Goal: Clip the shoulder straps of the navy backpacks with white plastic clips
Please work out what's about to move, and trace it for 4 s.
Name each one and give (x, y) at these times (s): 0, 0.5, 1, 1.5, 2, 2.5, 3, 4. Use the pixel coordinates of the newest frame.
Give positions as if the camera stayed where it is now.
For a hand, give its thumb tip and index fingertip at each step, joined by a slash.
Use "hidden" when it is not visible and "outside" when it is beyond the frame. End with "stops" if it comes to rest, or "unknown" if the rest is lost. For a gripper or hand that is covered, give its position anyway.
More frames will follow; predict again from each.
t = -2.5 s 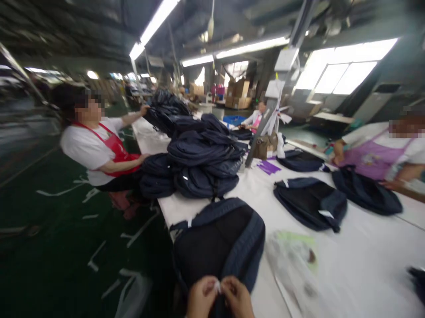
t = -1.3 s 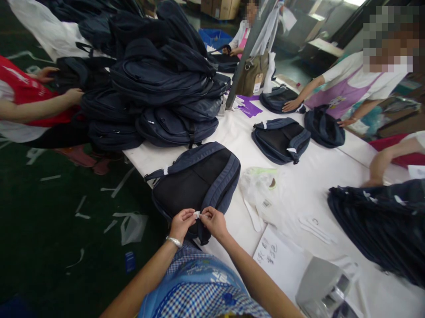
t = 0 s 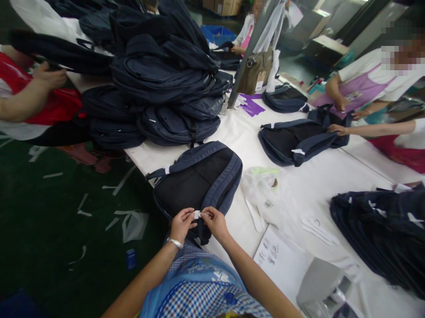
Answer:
left hand: (195, 212)/(193, 209) (196, 213)/(193, 207) (195, 214)/(193, 208) (198, 215)/(197, 211) (201, 214)/(199, 213) (198, 213)/(196, 208) (197, 211)/(197, 209) (206, 214)/(206, 210)
right hand: (203, 214)/(202, 214) (202, 215)/(201, 215) (202, 215)/(202, 215) (203, 214)/(199, 215) (203, 215)/(203, 213) (207, 214)/(206, 217) stops

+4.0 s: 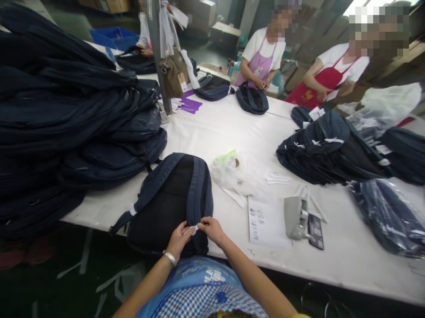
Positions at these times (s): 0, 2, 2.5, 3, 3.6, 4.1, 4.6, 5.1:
navy backpack: (171, 203) (223, 113) stops
white plastic clip: (194, 229) (233, 121) stops
navy backpack: (76, 99) (76, 99) (78, 82) outside (158, 136) (182, 205) (185, 201) (183, 198)
left hand: (195, 227)/(193, 223) (101, 89)/(90, 69) (95, 83)/(96, 76) unknown

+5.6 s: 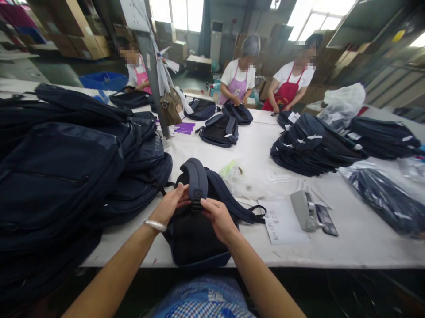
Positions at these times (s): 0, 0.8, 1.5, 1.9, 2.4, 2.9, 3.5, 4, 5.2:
navy backpack: (201, 216) (198, 248) (199, 222) (200, 218) (201, 216) (200, 215) (203, 213) (204, 213) (199, 213)
left hand: (182, 184)/(193, 186) (174, 218)/(174, 205) (166, 237)/(166, 221) (174, 235)/(175, 223) (180, 223)/(184, 217) (178, 226)/(183, 224) (173, 221)/(176, 219) (179, 221)/(181, 220) (178, 231)/(180, 227)
right hand: (205, 200)/(197, 202) (180, 191)/(174, 195) (175, 190)/(173, 190) (180, 192)/(177, 191) (185, 186)/(183, 189) (188, 193)/(185, 197) (185, 214)/(182, 217) (173, 246)/(173, 246) (176, 240)/(179, 235)

